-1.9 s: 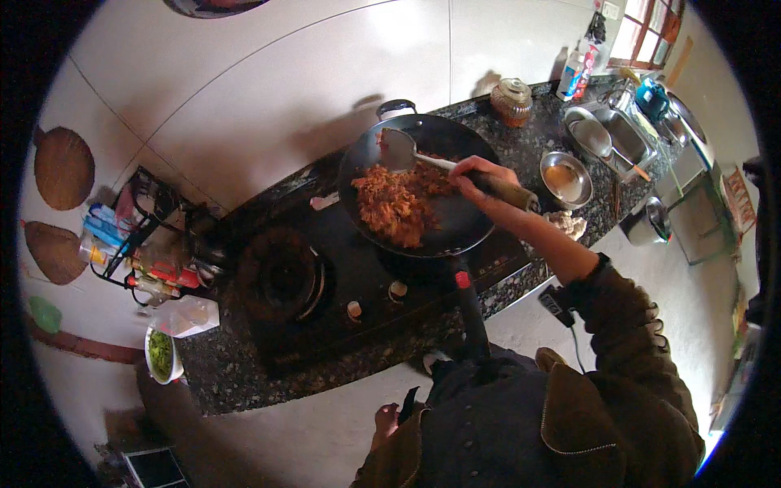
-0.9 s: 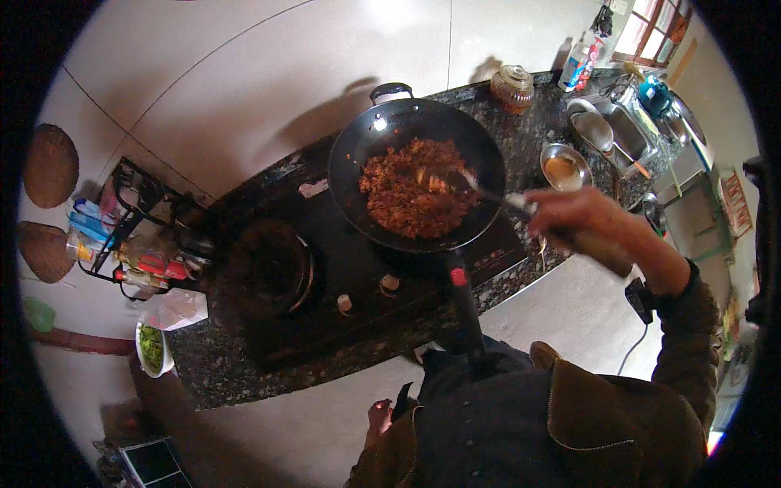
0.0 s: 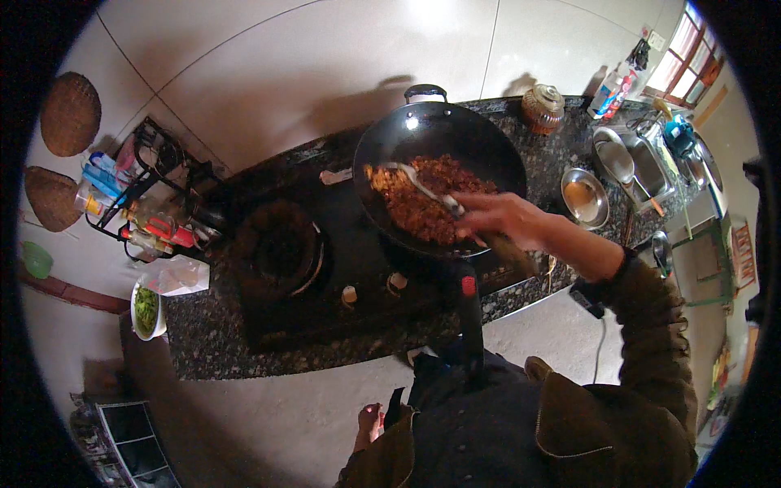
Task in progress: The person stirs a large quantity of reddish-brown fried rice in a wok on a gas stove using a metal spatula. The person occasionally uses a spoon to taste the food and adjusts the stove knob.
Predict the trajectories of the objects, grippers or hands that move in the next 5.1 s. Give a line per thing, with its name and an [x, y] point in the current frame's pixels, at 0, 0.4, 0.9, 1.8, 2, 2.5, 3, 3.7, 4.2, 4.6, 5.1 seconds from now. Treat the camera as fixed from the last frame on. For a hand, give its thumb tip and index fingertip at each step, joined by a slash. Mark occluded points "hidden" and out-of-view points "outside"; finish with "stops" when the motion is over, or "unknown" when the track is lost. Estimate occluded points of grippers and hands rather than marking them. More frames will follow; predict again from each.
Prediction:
metal spatula with wooden handle: [449, 204] [542, 152] [500, 187] [486, 183] [521, 172] [511, 196] [501, 207] [475, 168] [557, 184] [498, 185] [556, 205]
right hand: [478, 232]/[462, 228] [555, 121]/[554, 127] [534, 181]/[527, 183] [526, 188]/[519, 190] [561, 156]/[552, 163] [534, 194]/[529, 195] [524, 238]/[516, 228] [496, 190]/[491, 183] [573, 154]/[572, 161] [533, 184]/[523, 185] [574, 184]/[567, 190]

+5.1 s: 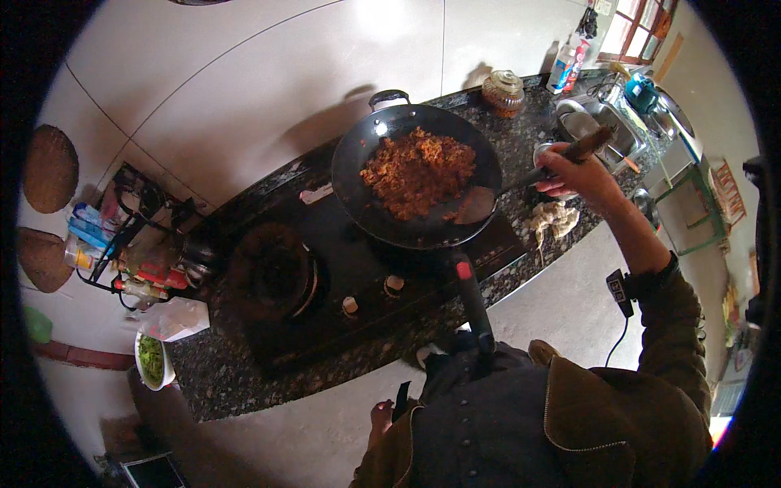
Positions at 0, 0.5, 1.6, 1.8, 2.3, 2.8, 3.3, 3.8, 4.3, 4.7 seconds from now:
metal spatula with wooden handle: [531, 178] [461, 180] [494, 244] [485, 234] [508, 136] [460, 119] [489, 131] [490, 167] [518, 159] [457, 176]
left hand: [389, 400]/[393, 402] [393, 407]/[389, 408] [391, 404]/[393, 407] [393, 403]/[392, 404] [395, 405]/[398, 408] [403, 417]/[405, 421] [398, 405]/[401, 408] [395, 403]/[398, 404] stops
right hand: [544, 155]/[539, 162] [475, 198]/[471, 193] [530, 273]/[513, 268] [521, 257]/[503, 252] [530, 147]/[523, 140] [477, 120]/[471, 113] [505, 135]/[500, 128] [501, 146]/[497, 150] [532, 130]/[528, 140] [482, 169]/[478, 168]

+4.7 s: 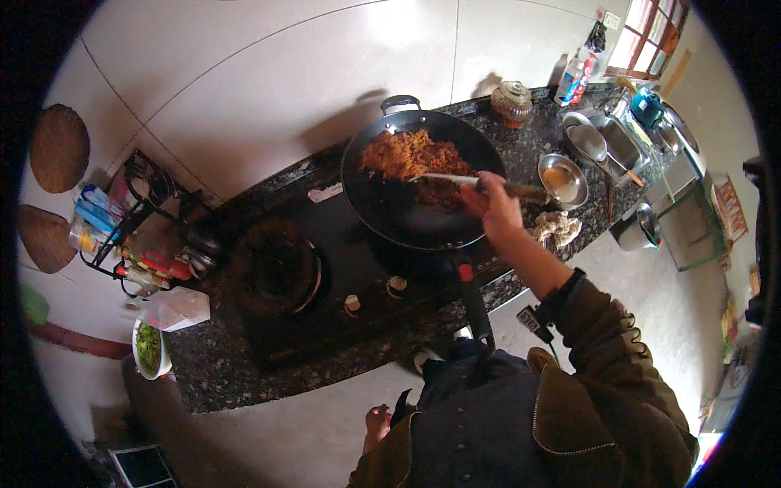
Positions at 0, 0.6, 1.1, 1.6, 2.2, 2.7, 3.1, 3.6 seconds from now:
metal spatula with wooden handle: [464, 181] [518, 177] [468, 179] [487, 189] [471, 183] [487, 223] [489, 155] [453, 182]
left hand: [386, 406]/[389, 408] [387, 401]/[389, 410] [390, 352]/[391, 359] [411, 285]/[386, 285] [405, 288]/[387, 283] [407, 297]/[390, 276] [374, 391]/[374, 400] [386, 414]/[385, 407]
right hand: [488, 175]/[484, 175] [524, 164]/[523, 165] [483, 199]/[477, 192] [496, 200]/[493, 196] [497, 211]/[482, 201] [514, 243]/[504, 240] [501, 180]/[494, 173] [470, 199]/[467, 192]

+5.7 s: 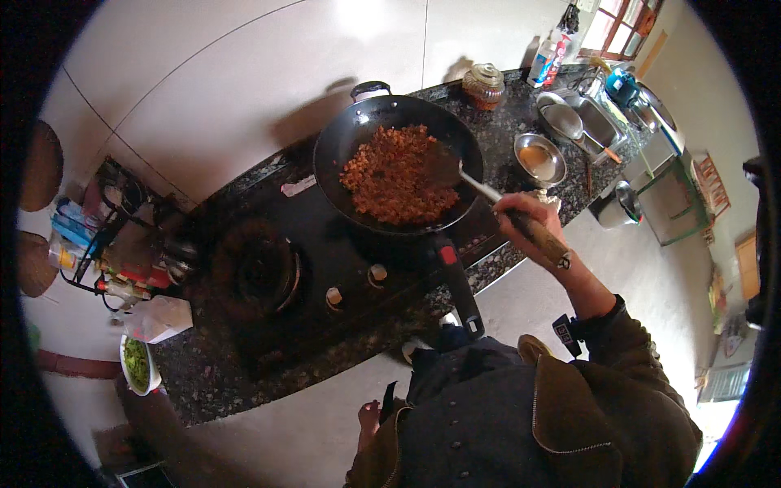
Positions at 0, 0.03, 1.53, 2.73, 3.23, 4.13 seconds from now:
metal spatula with wooden handle: [491, 194] [494, 190] [414, 218] [419, 236] [412, 245] [384, 251]
long metal spoon: hidden hidden [547, 138] [551, 131] [455, 165] [431, 151]
left hand: [377, 401]/[380, 404] [377, 401]/[380, 405] [442, 260]/[437, 264] [459, 280]/[448, 291] [437, 282]/[422, 295] [402, 293]/[389, 298]
right hand: [500, 214]/[497, 204] [502, 212]/[498, 202] [578, 182]/[584, 186] [568, 146]/[565, 136] [508, 174]/[497, 161] [479, 171]/[469, 158]

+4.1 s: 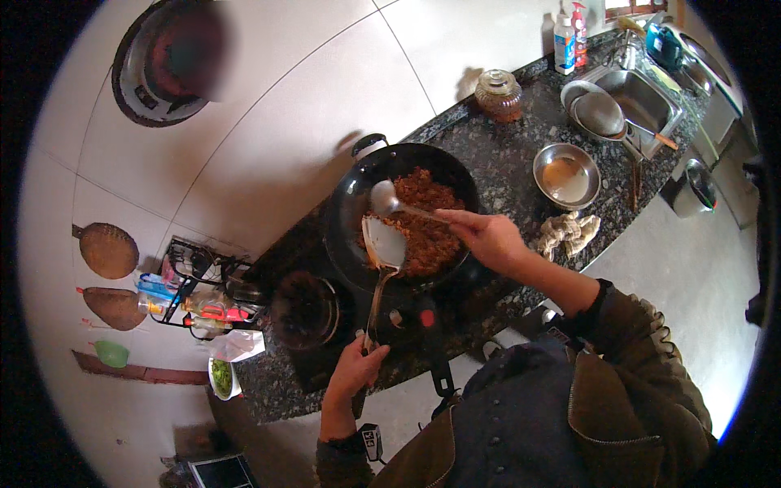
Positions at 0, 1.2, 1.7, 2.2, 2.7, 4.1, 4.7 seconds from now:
metal spatula with wooden handle: [375, 312] [376, 302] [362, 297] [380, 287] [382, 293] [379, 304] [382, 303]
long metal spoon: [415, 211] [433, 213] [450, 208] [413, 178] [408, 208] [411, 208] [414, 217]
left hand: [387, 347]/[378, 350] [395, 335]/[387, 340] [368, 327]/[377, 338] [375, 316]/[385, 335] [377, 321]/[388, 337] stops
right hand: [459, 229]/[448, 215] [472, 229]/[462, 216] [479, 225]/[469, 211] [453, 213]/[442, 191] [448, 230]/[438, 214] stops

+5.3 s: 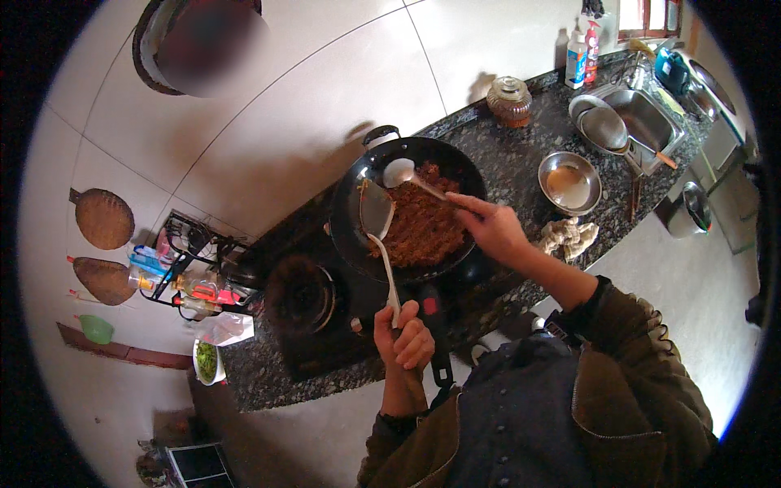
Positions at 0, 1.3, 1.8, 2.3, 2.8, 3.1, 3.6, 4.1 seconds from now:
long metal spoon: [430, 189] [437, 213] [420, 184] [415, 194] [441, 178] [443, 188] [456, 168] [449, 169]
left hand: [385, 306]/[395, 324] [386, 305]/[397, 323] [385, 309]/[393, 329] [391, 319]/[400, 338] [401, 320]/[405, 337] [420, 311]/[418, 326] [419, 325]/[412, 334] [408, 319]/[404, 326]
right hand: [461, 223]/[454, 206] [463, 226]/[457, 212] [470, 209]/[454, 187] [470, 211]/[454, 191] [485, 190]/[468, 189] [478, 204]/[469, 194] [498, 186]/[489, 180] [494, 189]/[483, 181]

